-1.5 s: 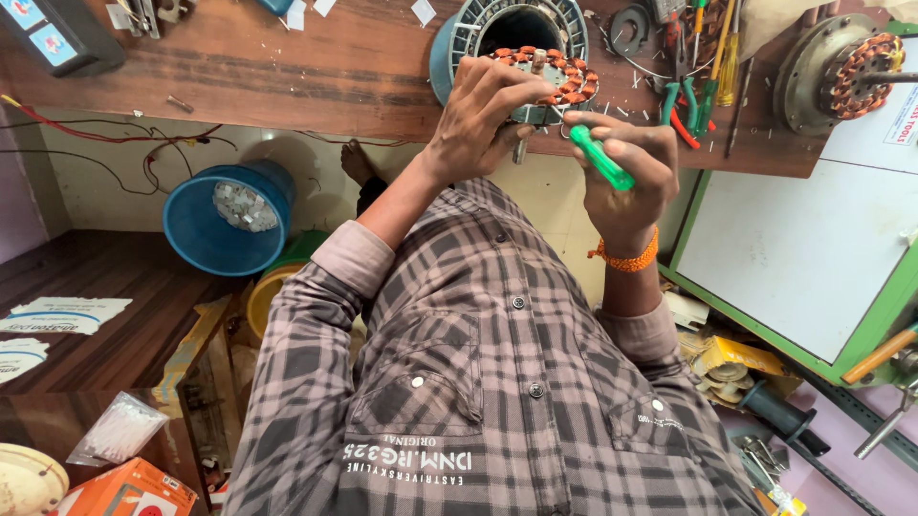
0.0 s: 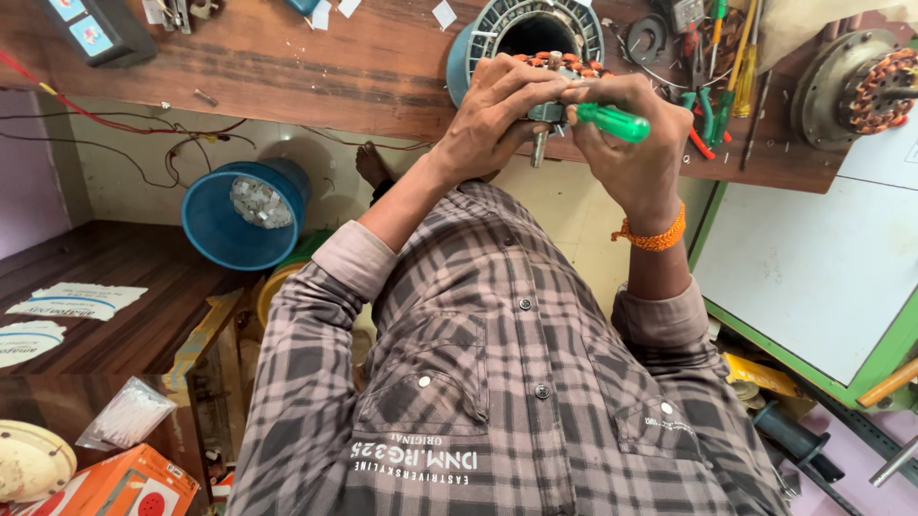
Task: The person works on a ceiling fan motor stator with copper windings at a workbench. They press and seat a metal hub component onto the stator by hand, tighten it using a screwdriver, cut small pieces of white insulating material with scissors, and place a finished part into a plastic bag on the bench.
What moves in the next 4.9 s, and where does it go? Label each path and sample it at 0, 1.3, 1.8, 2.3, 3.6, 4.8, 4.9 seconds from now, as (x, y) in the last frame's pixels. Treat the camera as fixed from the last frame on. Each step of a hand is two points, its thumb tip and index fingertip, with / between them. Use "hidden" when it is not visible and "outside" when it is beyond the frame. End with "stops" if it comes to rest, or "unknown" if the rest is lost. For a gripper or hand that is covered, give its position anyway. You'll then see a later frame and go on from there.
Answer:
copper-wound fan stator with shaft: (551, 86) (547, 91) (548, 87) (550, 85) (552, 85) (539, 73) (536, 61)
small green-handled screwdriver: (600, 118) (554, 195) (676, 154) (610, 153) (643, 120) (628, 110) (628, 110)
left hand: (549, 128)/(565, 87) (544, 129)/(572, 86) (520, 120)/(545, 85) (518, 114)/(548, 82) (531, 125)/(548, 82) (519, 96)/(548, 51) (524, 86)/(544, 33)
right hand: (573, 106)/(590, 93) (543, 153)/(555, 152) (634, 132)/(669, 131) (575, 134)/(594, 129) (640, 132)/(641, 132) (628, 103)/(626, 96) (626, 98)/(630, 85)

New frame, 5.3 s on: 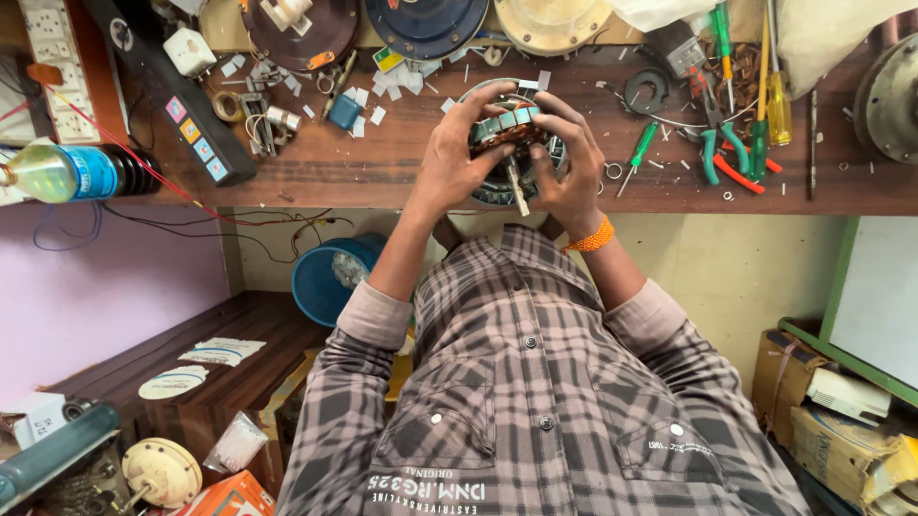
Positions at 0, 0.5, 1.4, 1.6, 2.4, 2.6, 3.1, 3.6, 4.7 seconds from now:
copper-wound fan stator with shaft: (508, 128) (509, 133) (506, 121) (527, 125) (535, 136) stops
small green-handled screwdriver: (638, 155) (638, 155) (638, 155) (644, 153) (678, 139) (625, 129) (590, 125) (609, 103) (670, 120)
left hand: (512, 151)/(512, 91) (524, 154)/(527, 101) (522, 143)/(519, 102) (524, 147)/(538, 104) (547, 146)/(574, 112) (557, 146)/(576, 110) (558, 145)/(575, 107) (567, 146)/(577, 107) (554, 150)/(569, 116)
right hand: (535, 141)/(538, 114) (542, 154)/(538, 130) (541, 136)/(532, 124) (610, 140)/(603, 122) (652, 144)/(674, 127) (593, 137)/(620, 115) (570, 130)/(591, 104) (578, 115)/(608, 84) (630, 128)/(658, 115)

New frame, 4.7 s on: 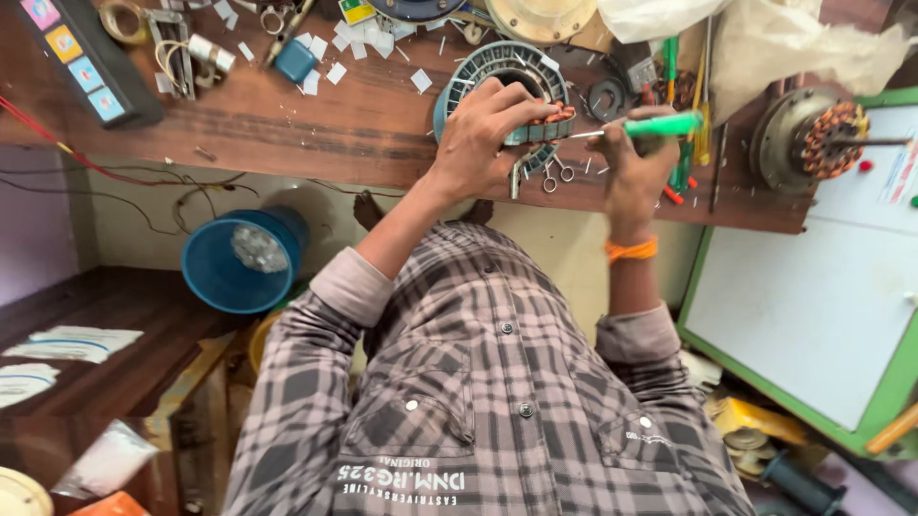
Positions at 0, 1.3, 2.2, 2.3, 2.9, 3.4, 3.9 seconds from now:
small green-handled screwdriver: (640, 129) (569, 136) stops
small white insulating paper piece: (420, 80) (420, 80) (419, 112) (420, 136) (374, 152) (334, 165) (359, 133)
left hand: (533, 142)/(556, 110) (468, 150)/(471, 108) (412, 168)/(423, 111) (403, 188)/(423, 135) (397, 180)/(407, 176) (354, 169)/(357, 163) (374, 143)/(378, 134)
right hand: (599, 130)/(623, 122) (553, 157)/(575, 100) (582, 355)/(584, 347) (584, 343)/(585, 335) (489, 210)/(478, 188) (413, 239)/(420, 220) (545, 165)/(563, 143)

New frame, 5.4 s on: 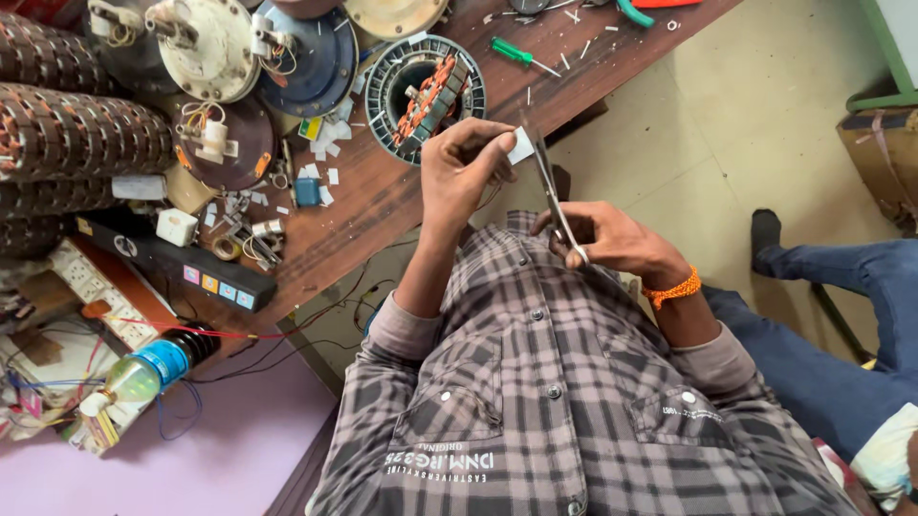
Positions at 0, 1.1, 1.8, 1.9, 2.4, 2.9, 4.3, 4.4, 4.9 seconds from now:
metal scissors: (555, 204) (581, 190) (585, 150) (578, 161) (610, 151) (530, 198) (533, 199) (529, 202) (530, 194)
small white insulating paper piece: (519, 145) (505, 146) (541, 200) (545, 206) (542, 196) (504, 152) (490, 137) (487, 141) (475, 148)
left hand: (509, 138)/(513, 134) (500, 139)/(510, 135) (546, 202)/(540, 178) (548, 201)/(546, 193) (539, 194)/(542, 179) (497, 141)/(499, 142) (478, 136)/(481, 128) (474, 138)/(477, 129) (465, 139)/(471, 136)
right hand: (561, 266)/(537, 233) (578, 247)/(565, 235) (553, 205)/(550, 175) (552, 206)/(551, 179) (553, 199)/(560, 175) (545, 269)/(518, 237) (552, 274)/(529, 238) (551, 273)/(533, 244) (557, 257)/(551, 245)

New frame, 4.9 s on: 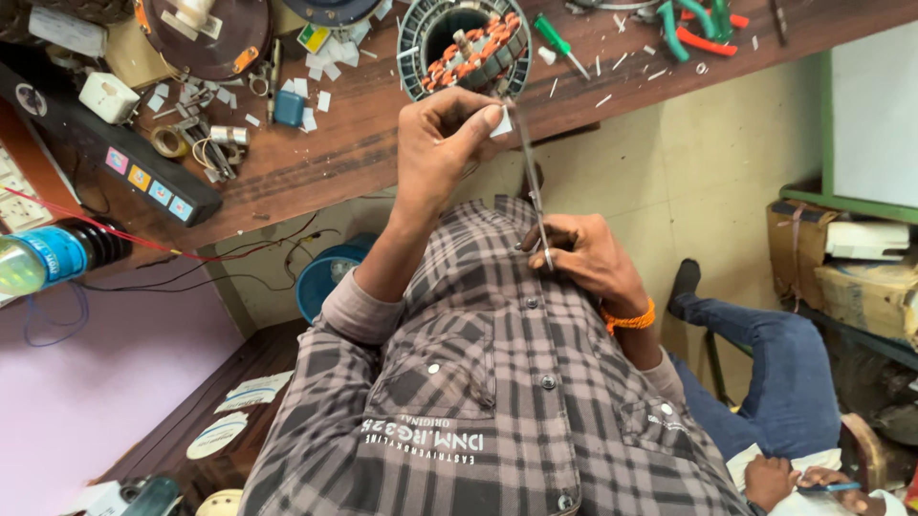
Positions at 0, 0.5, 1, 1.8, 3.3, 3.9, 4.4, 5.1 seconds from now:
metal scissors: (534, 186) (552, 89) (554, 104) stops
small white insulating paper piece: (501, 122) (483, 181) (491, 174) (476, 188) (515, 189) (509, 203) (503, 201) (495, 197)
left hand: (495, 109)/(499, 108) (472, 179)/(477, 171) (479, 177)/(481, 175) (468, 184)/(470, 184) (504, 192)/(505, 184) (502, 198)/(505, 195) (488, 196)/(487, 195) (497, 209)/(489, 193)
right hand: (538, 255)/(534, 242) (556, 131)/(570, 115) (500, 175)/(494, 160) (487, 195)/(483, 178) (522, 197)/(525, 183) (518, 216)/(521, 205) (501, 189)/(496, 185) (499, 186)/(499, 191)

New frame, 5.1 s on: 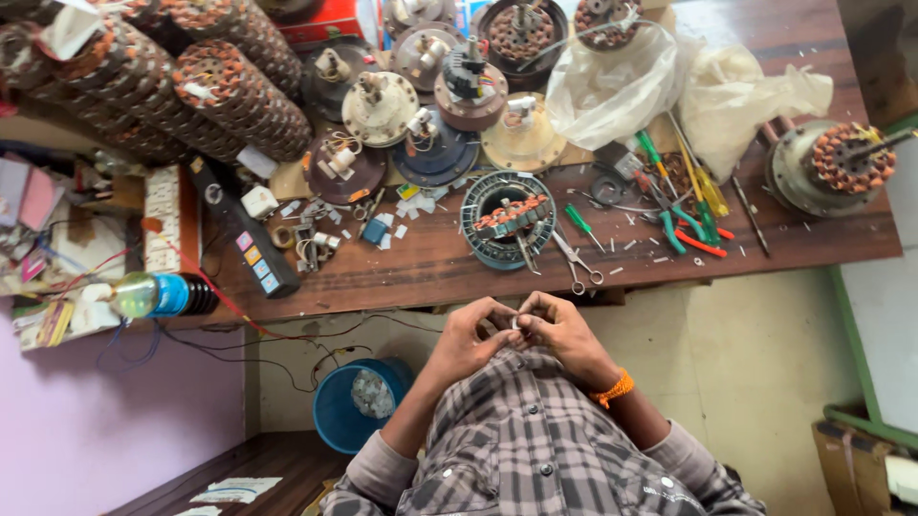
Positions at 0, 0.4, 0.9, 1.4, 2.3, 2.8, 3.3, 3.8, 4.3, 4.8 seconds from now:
copper-wound fan stator with shaft: (512, 218) (512, 218) (520, 210) (510, 207) (510, 202) (511, 210) (517, 211) (524, 211) (526, 210) (521, 240)
small white insulating paper piece: (515, 322) (531, 323) (581, 237) (527, 202) (527, 202) (521, 208) (522, 215) (528, 213) (532, 212) hidden
left hand: (515, 331)/(510, 317) (532, 326)/(521, 320) (522, 228)/(516, 185) (519, 222)/(502, 159) (523, 213)/(525, 181) (517, 218)/(521, 194) (519, 225)/(518, 198) (528, 224)/(524, 201) (534, 223)/(526, 202) (531, 263)/(527, 226)
right hand: (521, 316)/(520, 321) (534, 322)/(537, 325) (580, 232)/(584, 223) (538, 197)/(536, 192) (536, 200)/(534, 196) (532, 210)/(533, 203) (534, 220)/(530, 209) (541, 225)/(529, 211) (552, 222)/(531, 208) (533, 254)/(540, 222)

